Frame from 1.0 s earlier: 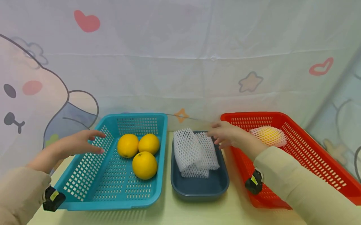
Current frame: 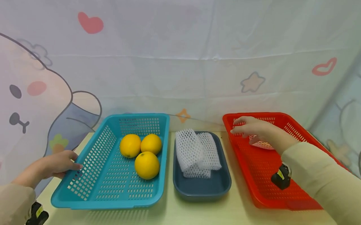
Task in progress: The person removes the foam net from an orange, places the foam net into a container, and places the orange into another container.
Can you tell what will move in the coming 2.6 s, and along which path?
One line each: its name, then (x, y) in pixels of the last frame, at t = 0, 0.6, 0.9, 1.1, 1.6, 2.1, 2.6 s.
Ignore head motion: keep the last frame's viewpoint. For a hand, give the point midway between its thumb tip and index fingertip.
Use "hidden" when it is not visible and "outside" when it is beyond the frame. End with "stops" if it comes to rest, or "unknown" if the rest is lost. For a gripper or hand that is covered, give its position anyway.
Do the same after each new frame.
white foam net: (265, 143) (265, 143) (265, 143) (265, 143) (265, 143) (265, 143) (259, 138)
right hand: (228, 128) (239, 129) (245, 129) (248, 128) (254, 131) (255, 132) (255, 136)

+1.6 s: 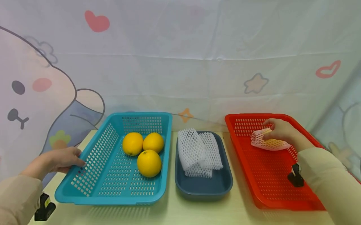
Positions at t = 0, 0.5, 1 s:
white foam net: (270, 141) (270, 141) (262, 138)

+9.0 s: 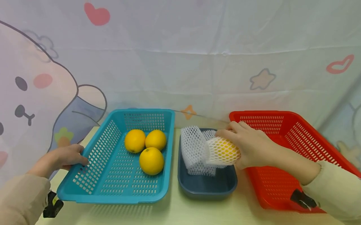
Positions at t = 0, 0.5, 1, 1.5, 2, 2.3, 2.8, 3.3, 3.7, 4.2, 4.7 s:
orange: (226, 151) (225, 151) (225, 151) (225, 151) (224, 151) (223, 150) (223, 151) (222, 151) (222, 151) (220, 149) (218, 148)
right hand: (222, 148) (221, 148) (221, 148) (222, 148) (221, 148) (220, 148) (219, 147) (218, 147) (218, 148) (216, 146) (215, 144)

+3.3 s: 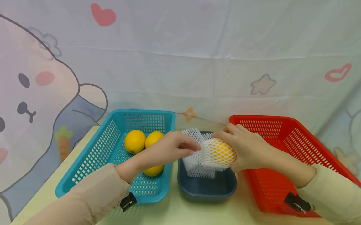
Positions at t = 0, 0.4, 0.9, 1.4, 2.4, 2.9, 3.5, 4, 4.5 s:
orange: (222, 153) (221, 153) (219, 151) (218, 150) (214, 149) (211, 148) stops
white foam net: (218, 154) (217, 154) (216, 152) (215, 151) (211, 150) stops
left hand: (195, 148) (202, 152) (204, 147) (204, 145) (207, 147) (208, 146) (207, 146) (204, 147) (204, 146)
right hand: (218, 150) (217, 150) (216, 148) (214, 147) (210, 147) (207, 147) (207, 147) (209, 145) (211, 145)

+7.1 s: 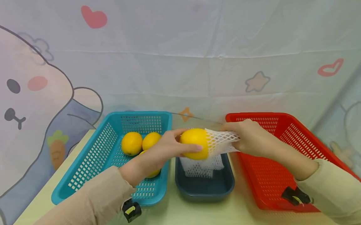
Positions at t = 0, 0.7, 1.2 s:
orange: (196, 144) (183, 138) (174, 135)
left hand: (197, 138) (182, 132) (173, 130)

